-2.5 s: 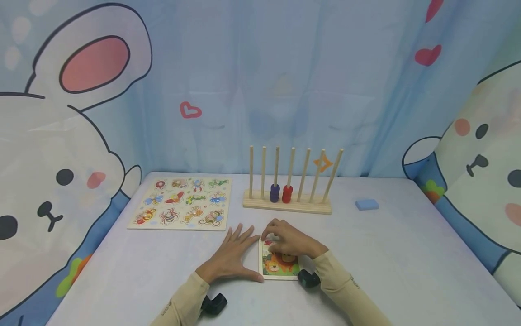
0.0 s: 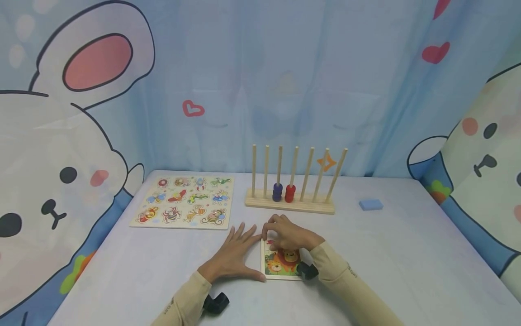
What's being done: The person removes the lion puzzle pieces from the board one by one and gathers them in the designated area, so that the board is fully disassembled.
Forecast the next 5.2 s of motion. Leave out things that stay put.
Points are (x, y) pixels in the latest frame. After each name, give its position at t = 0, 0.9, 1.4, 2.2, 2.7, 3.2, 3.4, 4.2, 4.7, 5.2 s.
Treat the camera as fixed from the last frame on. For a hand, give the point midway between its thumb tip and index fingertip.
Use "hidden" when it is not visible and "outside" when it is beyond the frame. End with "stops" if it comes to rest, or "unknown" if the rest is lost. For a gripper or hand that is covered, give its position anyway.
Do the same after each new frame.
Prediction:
cream jigsaw piece with pink mark: (269, 243) (269, 242) (270, 242) (281, 239) (314, 244) (316, 247) (316, 247) hidden hidden hidden
right hand: (282, 242) (282, 242) (282, 238) (294, 231) (324, 235) (327, 238) (327, 236) (293, 241) (289, 246) (290, 245)

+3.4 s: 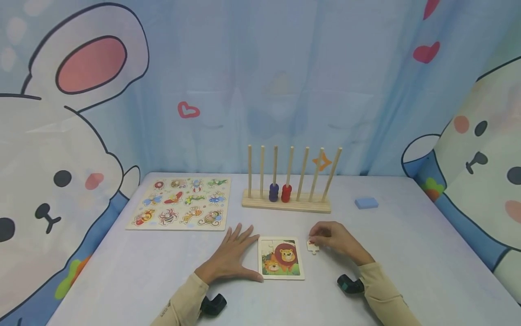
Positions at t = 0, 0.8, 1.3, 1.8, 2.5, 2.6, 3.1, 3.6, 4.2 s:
cream jigsaw piece with mane edge: (278, 244) (278, 244) (279, 243) (279, 243) (279, 242) (280, 242) (281, 242) (289, 242) (332, 240)
right hand: (323, 235) (290, 241) (286, 245) (287, 245) (290, 238) (291, 238) (291, 237) (300, 231) (344, 233)

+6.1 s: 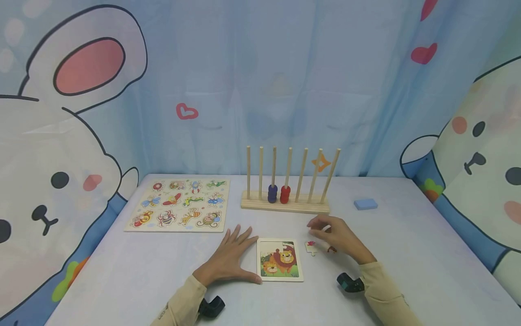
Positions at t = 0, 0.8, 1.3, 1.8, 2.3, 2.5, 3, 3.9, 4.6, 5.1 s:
jigsaw piece with brown lion mane: (288, 247) (289, 247) (288, 247) (288, 247) (289, 247) (289, 247) (288, 245) (288, 245) (291, 240) (299, 238)
right hand: (322, 229) (300, 249) (300, 250) (300, 250) (301, 250) (300, 250) (300, 243) (301, 243) (305, 238) (313, 235)

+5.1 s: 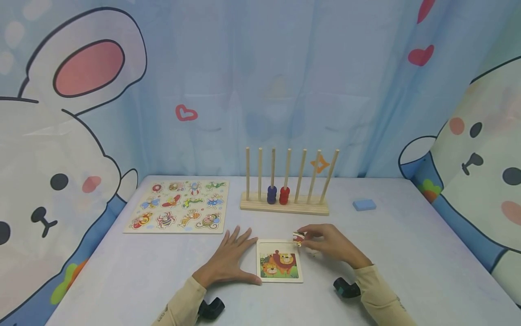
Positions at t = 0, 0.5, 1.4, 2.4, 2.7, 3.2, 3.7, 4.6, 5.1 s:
jigsaw piece with brown lion mane: (299, 239) (309, 238) (325, 236) (341, 241) (345, 244) (348, 247) stops
right hand: (312, 236) (322, 233) (339, 232) (353, 236) (357, 238) (360, 242) (359, 243) (356, 232) (314, 227)

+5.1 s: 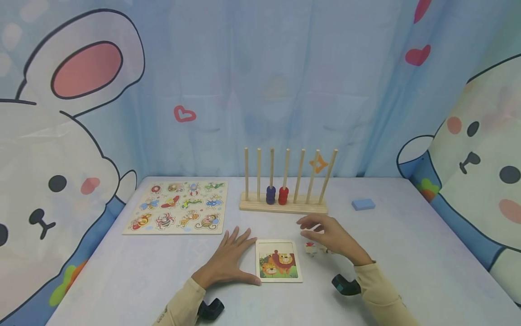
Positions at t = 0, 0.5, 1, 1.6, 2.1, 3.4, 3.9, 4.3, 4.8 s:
green and orange jigsaw piece: (265, 260) (265, 260) (265, 260) (265, 259) (265, 259) (267, 257) (277, 253) (287, 250) (295, 249)
right hand: (313, 227) (286, 253) (284, 257) (285, 255) (284, 254) (285, 250) (293, 247) (304, 244) (311, 243)

